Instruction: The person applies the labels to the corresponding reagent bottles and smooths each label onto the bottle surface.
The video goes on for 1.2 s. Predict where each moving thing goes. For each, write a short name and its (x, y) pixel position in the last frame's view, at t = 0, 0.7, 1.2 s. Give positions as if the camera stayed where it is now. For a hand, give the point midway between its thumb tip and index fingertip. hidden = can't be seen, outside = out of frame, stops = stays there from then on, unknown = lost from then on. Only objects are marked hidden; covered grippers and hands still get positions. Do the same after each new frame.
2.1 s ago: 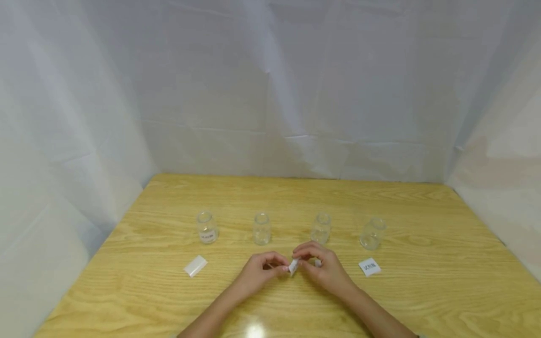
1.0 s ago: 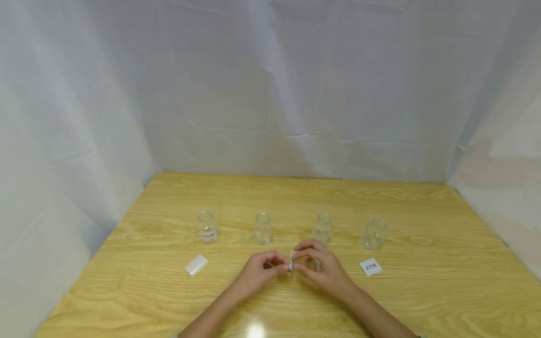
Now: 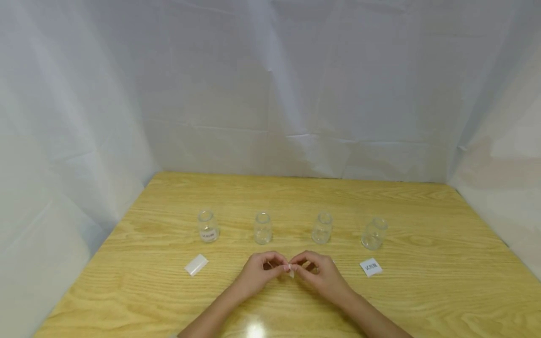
right hand: (283, 262) (288, 256) (291, 253)

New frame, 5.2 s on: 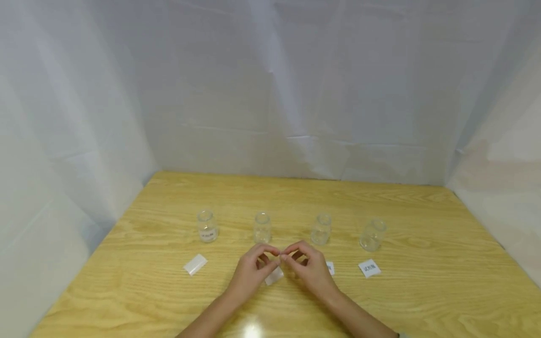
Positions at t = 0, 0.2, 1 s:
left hand: (273, 254) (270, 251) (265, 247)

